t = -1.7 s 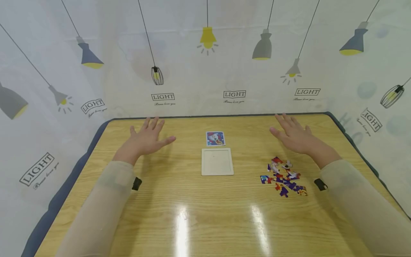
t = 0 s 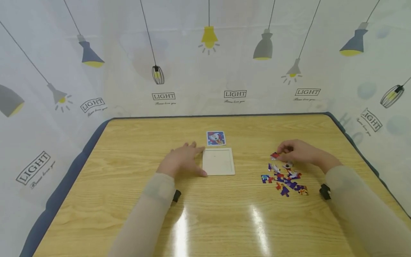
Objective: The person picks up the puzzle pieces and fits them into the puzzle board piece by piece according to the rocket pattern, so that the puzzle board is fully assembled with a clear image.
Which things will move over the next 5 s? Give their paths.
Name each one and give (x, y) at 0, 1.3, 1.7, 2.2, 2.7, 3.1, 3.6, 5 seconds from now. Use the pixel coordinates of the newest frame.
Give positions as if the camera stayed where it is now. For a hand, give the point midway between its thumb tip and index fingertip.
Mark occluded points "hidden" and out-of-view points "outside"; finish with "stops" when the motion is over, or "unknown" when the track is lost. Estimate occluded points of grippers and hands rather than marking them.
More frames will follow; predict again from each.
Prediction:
red corner puzzle piece: (275, 155) (277, 154) (278, 151) (252, 136) (226, 138) (213, 148) (210, 153) (209, 153)
right hand: (274, 154) (274, 155) (274, 153) (251, 140) (225, 142) (214, 150) (211, 155) (210, 156)

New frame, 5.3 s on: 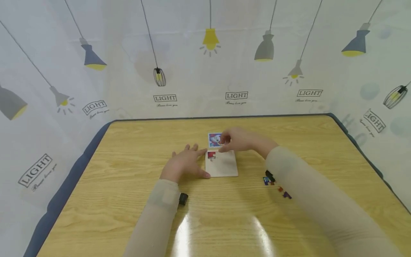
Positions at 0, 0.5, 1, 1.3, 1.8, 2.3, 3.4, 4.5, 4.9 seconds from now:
right hand: (220, 148) (254, 137) (276, 150) (281, 159) (284, 160) (284, 163) (281, 163) (287, 160) (291, 169)

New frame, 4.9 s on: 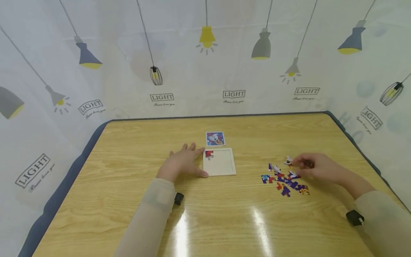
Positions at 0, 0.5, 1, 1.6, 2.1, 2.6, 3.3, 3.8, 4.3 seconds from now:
white, red and purple edge puzzle piece: (294, 174) (296, 168) (296, 167) (297, 165) (299, 166) (298, 167) (289, 157) (258, 148) (232, 147)
right hand: (289, 167) (291, 163) (289, 167) (290, 164) (292, 164) (295, 167) (286, 160) (258, 150) (232, 149)

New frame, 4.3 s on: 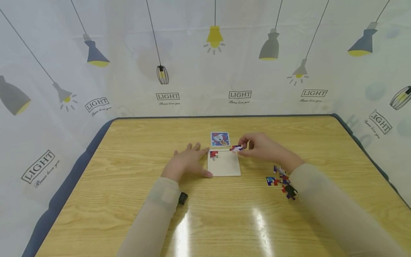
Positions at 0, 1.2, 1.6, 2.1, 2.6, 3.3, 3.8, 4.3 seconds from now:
white, red and purple edge puzzle piece: (237, 148) (222, 153) stops
right hand: (238, 150) (223, 154) (223, 154) (224, 153) (246, 142) (275, 156) (283, 167) (292, 178)

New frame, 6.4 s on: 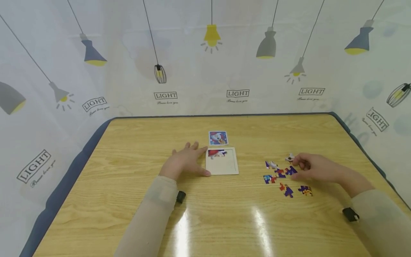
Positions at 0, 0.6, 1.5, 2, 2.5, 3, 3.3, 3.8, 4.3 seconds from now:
purple corner puzzle piece: (291, 171) (292, 171) (267, 147) (234, 154) (229, 152) stops
right hand: (288, 169) (289, 169) (266, 149) (235, 154) (230, 152) (226, 152) (225, 153) (225, 153) (228, 151)

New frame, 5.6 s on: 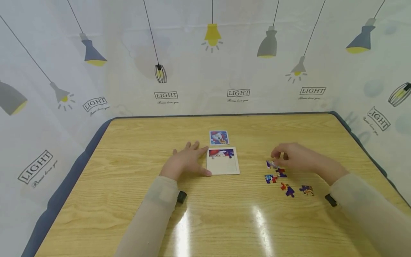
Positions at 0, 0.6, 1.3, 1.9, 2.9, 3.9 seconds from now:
white puzzle piece with blue edge: (272, 164) (265, 161) (264, 161) (250, 154) (213, 159) (214, 159)
right hand: (269, 159) (263, 158) (263, 161) (249, 154) (215, 158) (216, 160)

